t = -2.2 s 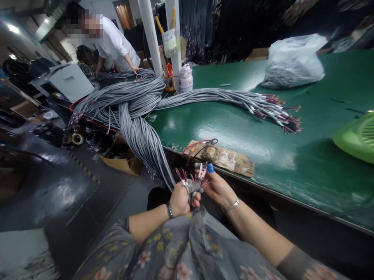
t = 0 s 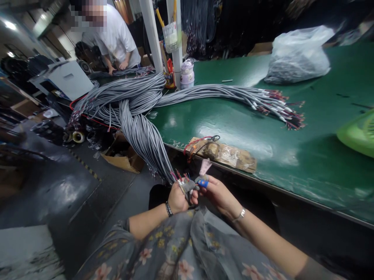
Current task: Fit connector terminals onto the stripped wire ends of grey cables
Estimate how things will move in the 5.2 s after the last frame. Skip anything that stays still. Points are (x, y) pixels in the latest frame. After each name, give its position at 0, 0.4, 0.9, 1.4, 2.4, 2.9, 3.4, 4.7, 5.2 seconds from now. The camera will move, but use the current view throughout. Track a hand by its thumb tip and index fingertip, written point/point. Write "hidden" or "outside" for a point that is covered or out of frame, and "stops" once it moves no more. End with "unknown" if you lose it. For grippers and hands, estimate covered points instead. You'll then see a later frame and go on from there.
left hand: (194, 180)/(193, 187) (199, 187)/(198, 193) (199, 183)/(196, 188) (203, 176)/(199, 183) (204, 186)/(199, 193) (200, 182)/(197, 189) (203, 178)/(201, 184) (202, 177)/(200, 183) (201, 181)/(199, 189)
right hand: (198, 181)/(202, 186) (198, 181)/(199, 187) (212, 164)/(202, 171) (207, 162)/(202, 167) (201, 185)/(201, 187) (208, 175)/(205, 182) (210, 159)/(198, 164) (208, 161)/(191, 168) (210, 177)/(202, 183)

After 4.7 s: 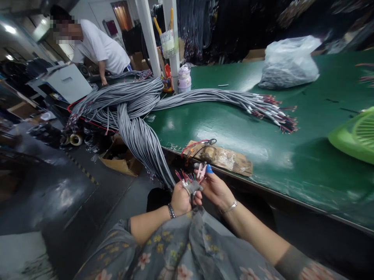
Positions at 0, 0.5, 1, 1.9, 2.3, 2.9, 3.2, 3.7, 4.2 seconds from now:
bunch of grey cables with stripped ends: (188, 184) (185, 187) (190, 192) (185, 187) (188, 184) (186, 188) (186, 184) (186, 187) (191, 192)
left hand: (199, 181)/(197, 186) (198, 185)/(196, 193) (206, 194)/(199, 199) (198, 186)/(195, 192) (201, 182)/(197, 189) (200, 186)/(197, 193) (198, 180)/(196, 187) (198, 184)/(194, 190) (206, 195)/(199, 200)
right hand: (205, 165)/(189, 172) (207, 181)/(199, 187) (200, 190)/(201, 192) (215, 167)/(202, 175) (206, 166)/(198, 169) (206, 164)/(199, 170) (205, 167)/(198, 172) (208, 167)/(199, 176) (201, 189)/(201, 192)

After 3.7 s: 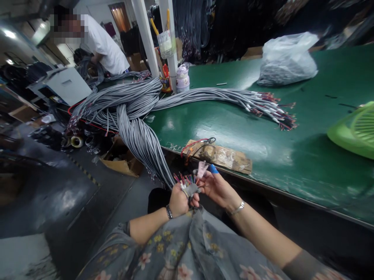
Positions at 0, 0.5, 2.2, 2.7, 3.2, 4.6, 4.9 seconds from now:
left hand: (198, 182)/(195, 189) (206, 193)/(200, 199) (199, 181)/(198, 188) (198, 179)/(197, 186) (197, 180)/(195, 186) (198, 179)/(196, 185) (196, 183)/(194, 189)
right hand: (207, 166)/(199, 175) (201, 188)/(201, 191) (207, 161)/(198, 168) (208, 165)/(201, 173) (210, 162)/(198, 169) (203, 162)/(196, 167) (211, 162)/(200, 169)

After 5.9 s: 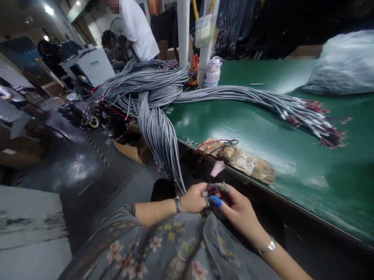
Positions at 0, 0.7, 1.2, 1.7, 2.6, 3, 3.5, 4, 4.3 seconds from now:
bunch of grey cables with stripped ends: (206, 193) (200, 187) (194, 182) (197, 186) (193, 181) (197, 184) (193, 182) stops
left hand: (220, 203)/(215, 197) (218, 192)/(207, 202) (208, 183)/(203, 189) (214, 193)/(204, 198) (207, 183)/(201, 190) (213, 188)/(203, 196) (208, 183)/(202, 190) (207, 182)/(200, 190) (205, 180)/(199, 186)
right hand: (211, 196)/(210, 192) (212, 185)/(212, 187) (212, 184)/(213, 189) (204, 185)/(207, 188) (220, 179)/(212, 186) (207, 183)/(207, 185) stops

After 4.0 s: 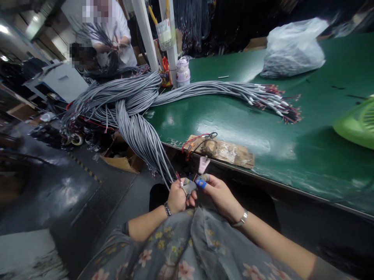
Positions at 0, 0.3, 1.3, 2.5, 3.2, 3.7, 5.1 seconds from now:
bunch of grey cables with stripped ends: (183, 184) (182, 182) (191, 179) (190, 177) (188, 179) (190, 180) (187, 183)
left hand: (197, 181)/(193, 190) (195, 179)/(191, 187) (204, 180)/(200, 185) (203, 178)/(199, 184) (202, 177)/(199, 184) (203, 179)/(199, 185) (201, 181)/(197, 189)
right hand: (196, 181)/(198, 184) (197, 183)/(199, 185) (205, 158)/(200, 166) (206, 156)/(198, 162) (210, 161)/(203, 168) (207, 158)/(200, 163) (207, 159)/(199, 164)

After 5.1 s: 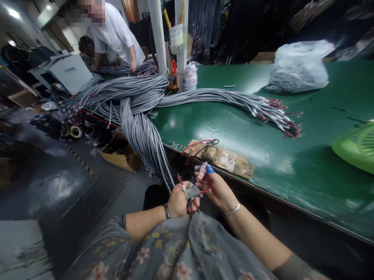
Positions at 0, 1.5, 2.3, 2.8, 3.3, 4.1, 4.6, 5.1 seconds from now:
left hand: (199, 185)/(195, 193) (205, 193)/(197, 200) (199, 185)/(195, 191) (201, 183)/(197, 190) (200, 186)/(195, 193) (199, 183)/(195, 189) (201, 189)/(194, 195) (199, 185)/(193, 192)
right hand: (208, 165)/(198, 169) (197, 190)/(199, 189) (208, 167)/(199, 175) (208, 161)/(197, 168) (210, 162)/(197, 168) (204, 164)/(198, 168) (199, 184)/(198, 187) (200, 188)/(199, 187)

